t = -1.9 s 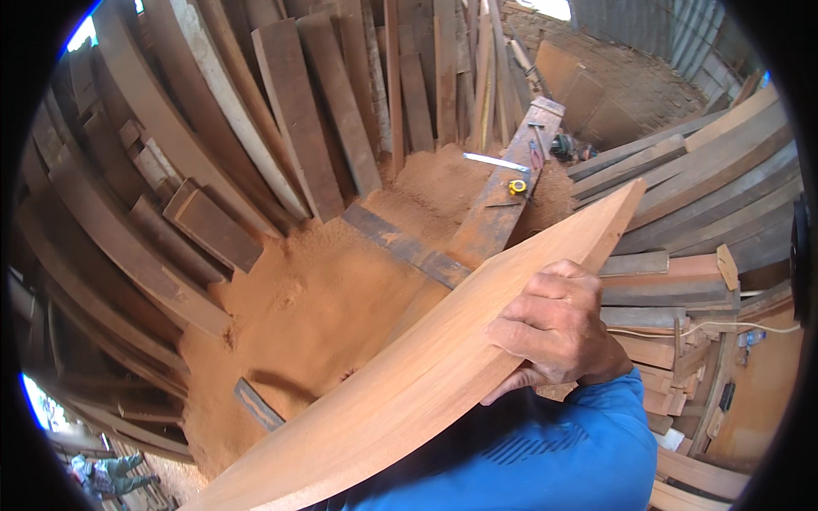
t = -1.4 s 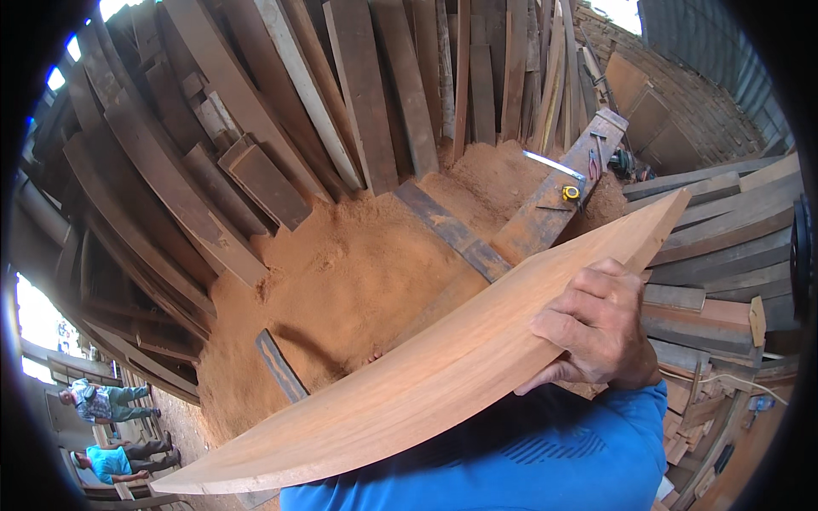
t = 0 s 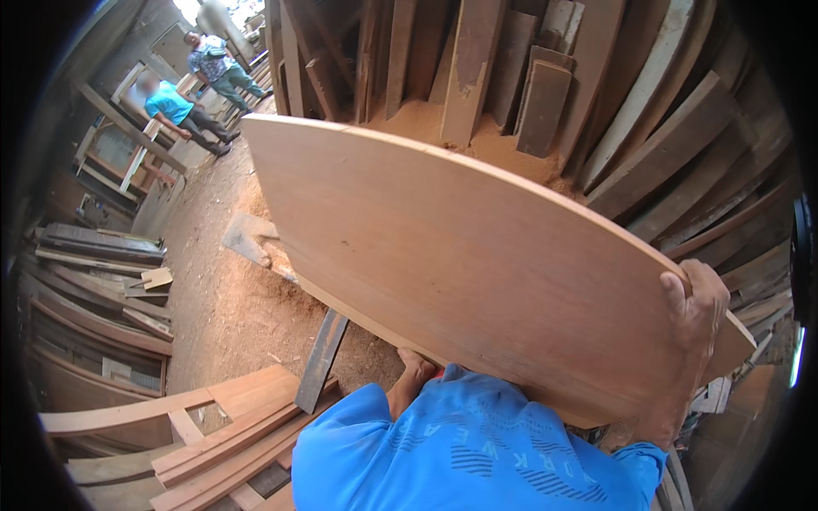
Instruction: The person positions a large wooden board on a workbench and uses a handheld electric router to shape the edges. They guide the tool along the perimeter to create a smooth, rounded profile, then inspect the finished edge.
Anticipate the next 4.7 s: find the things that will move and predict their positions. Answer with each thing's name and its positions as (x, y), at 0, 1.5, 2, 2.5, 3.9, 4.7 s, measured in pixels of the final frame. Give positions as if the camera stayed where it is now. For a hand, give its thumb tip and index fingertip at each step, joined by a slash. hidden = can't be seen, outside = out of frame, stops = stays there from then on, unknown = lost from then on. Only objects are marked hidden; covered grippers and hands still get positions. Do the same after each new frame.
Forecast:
large wooden board: (473, 262) (461, 324) (466, 316) (492, 325) (488, 314) (476, 316)
left hand: (399, 330)/(421, 320) (358, 378)/(379, 384) (382, 373)/(389, 398) (536, 377)/(534, 365) (560, 404)/(578, 372) (554, 403)/(577, 376)
right hand: (663, 273)/(684, 276) (560, 296)/(572, 290) (564, 437)/(565, 441) (556, 438)/(551, 441) (540, 480)/(534, 480) (575, 484)/(573, 487)

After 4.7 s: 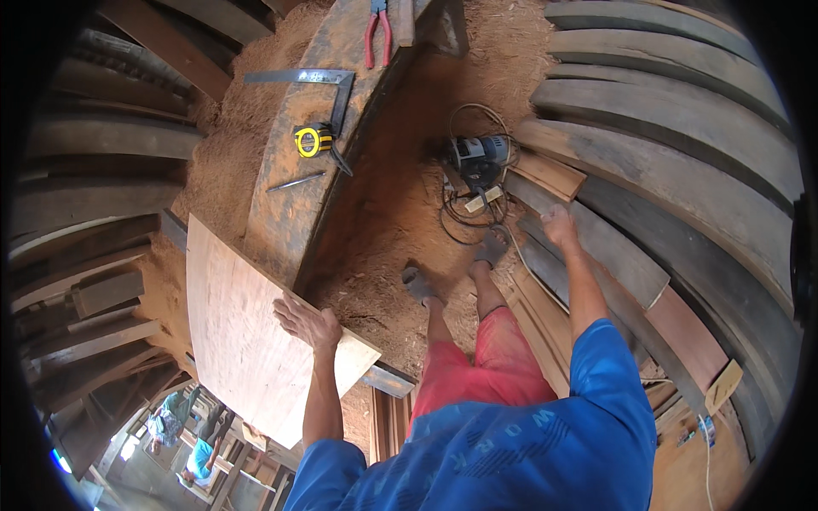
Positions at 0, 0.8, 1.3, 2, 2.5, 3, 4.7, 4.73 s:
large wooden board: (262, 339) (256, 346) (260, 337) (272, 325) stops
electric router with wooden fence: (481, 158) (480, 158) (477, 163) (454, 254) (338, 335) (341, 345) (250, 351) (254, 351)
left hand: (323, 312)/(281, 293) (332, 319)/(286, 300) (329, 307)/(327, 317) (337, 290)/(322, 279) (300, 336)/(320, 321) (267, 370)/(277, 374) (281, 395)/(254, 372) (283, 395)/(254, 374)
right hand: (541, 216)/(549, 213) (487, 188)/(485, 173) (483, 187)/(490, 177) (478, 292)/(486, 283) (377, 407)/(385, 396) (373, 404)/(379, 398) (290, 418)/(291, 400) (295, 419)/(295, 401)

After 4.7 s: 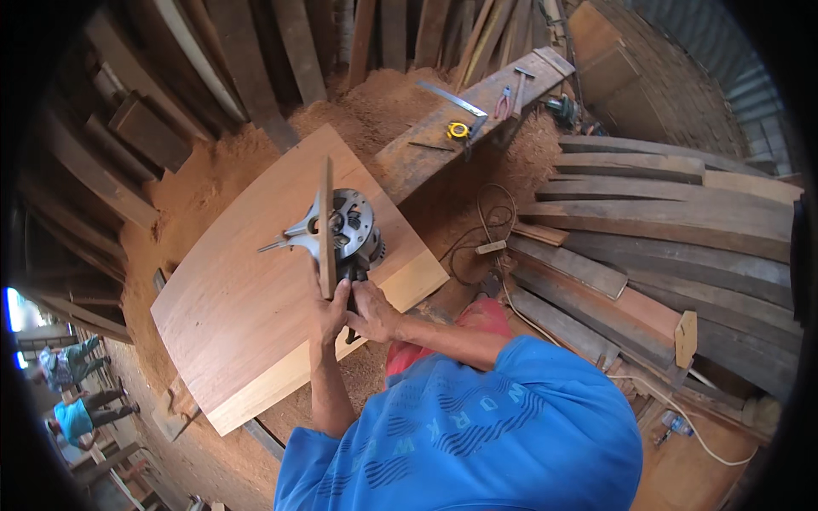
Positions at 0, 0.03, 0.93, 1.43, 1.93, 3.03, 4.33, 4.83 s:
electric router with wooden fence: (340, 230) (342, 233) (282, 312) (276, 337) (305, 316) (307, 302) (348, 273) (362, 256)
short wooden plank: (539, 233) (539, 233) (540, 233) (535, 225) (516, 224) (520, 232) (540, 222) (540, 222)
left hand: (347, 283)/(317, 259) (346, 286)/(315, 262) (289, 371)/(293, 367) (283, 390)/(280, 381) (310, 366)/(291, 352) (306, 354)/(282, 341) (345, 322)/(318, 310) (349, 307)/(328, 295)
right hand: (341, 314)/(349, 297) (344, 318)/(351, 300) (561, 259)/(561, 242) (555, 237)/(556, 237) (546, 247)/(544, 237) (544, 250)/(542, 244) (455, 181)/(455, 183) (378, 222)/(370, 224)

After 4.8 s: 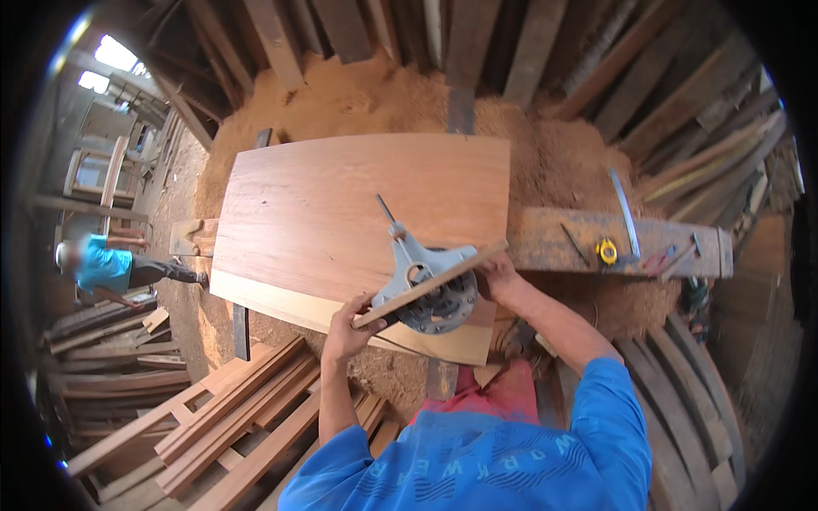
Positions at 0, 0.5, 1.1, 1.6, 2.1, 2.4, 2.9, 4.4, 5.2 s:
electric router with wooden fence: (432, 287) (435, 297) (436, 303) (422, 302) (423, 305) (421, 301) (418, 305) (423, 302) (425, 301)
red-handled pliers: (660, 261) (660, 261) (660, 261) (660, 261) (660, 261) (655, 255) (612, 271) (480, 287) (479, 287)
left hand: (384, 322)/(376, 297) (384, 321)/(371, 314) (381, 327)/(370, 318) (390, 280)/(366, 279) (382, 285)/(371, 277) (390, 284)/(377, 269) (386, 287)/(377, 277) stops
right hand: (470, 268)/(463, 263) (482, 288)/(473, 281) (480, 291)/(465, 277) (455, 333)/(462, 325) (645, 254)/(650, 259) (631, 262)/(650, 260) (597, 313)/(593, 284) (474, 336)/(481, 326) (477, 331)/(483, 327)

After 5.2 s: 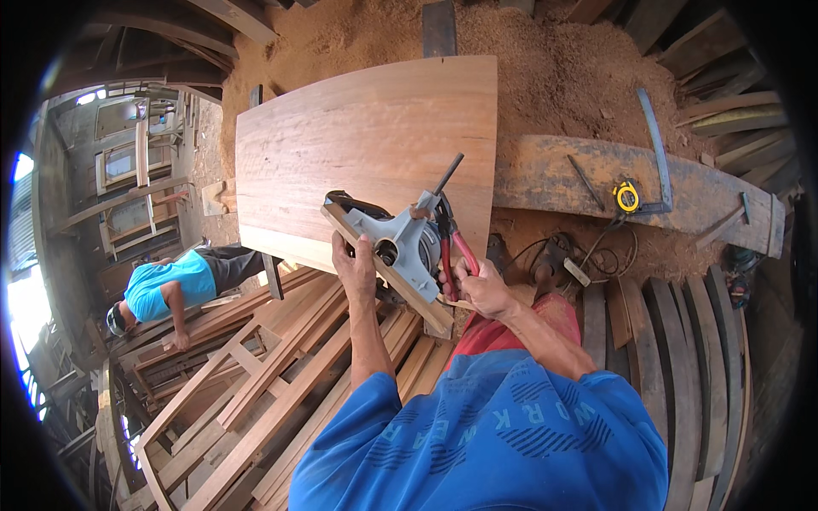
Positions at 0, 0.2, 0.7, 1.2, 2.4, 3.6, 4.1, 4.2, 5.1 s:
electric router with wooden fence: (404, 249) (403, 249) (403, 250) (403, 243) (410, 243) (406, 238) (416, 229) (421, 226) (416, 241)
red-handled pliers: (451, 243) (451, 242) (458, 243) (707, 212) (699, 213) stops
yellow tape measure: (626, 197) (626, 197) (626, 197) (626, 197) (656, 200) (650, 213) stops
dark pen: (585, 183) (585, 183) (585, 183) (585, 183) (640, 172) (636, 192) stops
left hand: (363, 236)/(358, 226) (363, 238)/(358, 228) (356, 237)/(350, 227) (354, 230)/(350, 223) (365, 233)/(352, 222) (392, 264)/(372, 227) (411, 267)/(390, 261) (418, 267)/(394, 257) (400, 207)/(396, 197)
right hand: (459, 283)/(464, 280) (456, 278)/(464, 280) (470, 296)/(456, 283) (689, 222)/(704, 210) (635, 193)/(651, 180) (456, 324)/(461, 319) (449, 283)/(429, 289) (452, 278)/(434, 282) (423, 280)/(418, 276)

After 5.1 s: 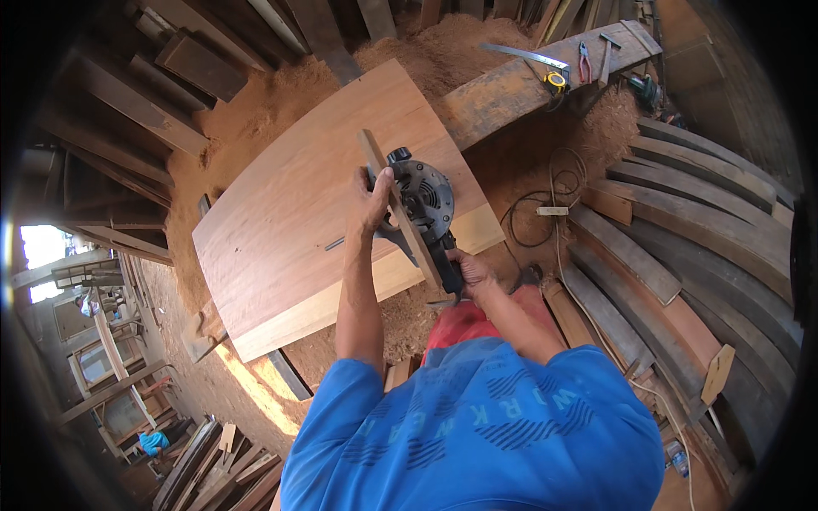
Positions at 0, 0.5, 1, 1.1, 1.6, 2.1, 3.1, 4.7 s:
electric router with wooden fence: (417, 207) (467, 218) (577, 225) (585, 231) (595, 211) (577, 184) (528, 219) (529, 241)
left hand: (389, 168)/(379, 176) (374, 226)/(393, 203) (479, 227)/(497, 200) (491, 235)/(508, 206) (462, 266)/(460, 259) (588, 319)/(592, 288) (501, 256)/(484, 229) (491, 257)/(486, 247)
right hand: (443, 250)/(436, 252) (515, 277)/(514, 262) (634, 279)/(610, 263) (640, 284)/(615, 268) (592, 263)/(592, 247) (599, 231)/(590, 212) (543, 288)/(542, 266) (526, 303)/(531, 297)

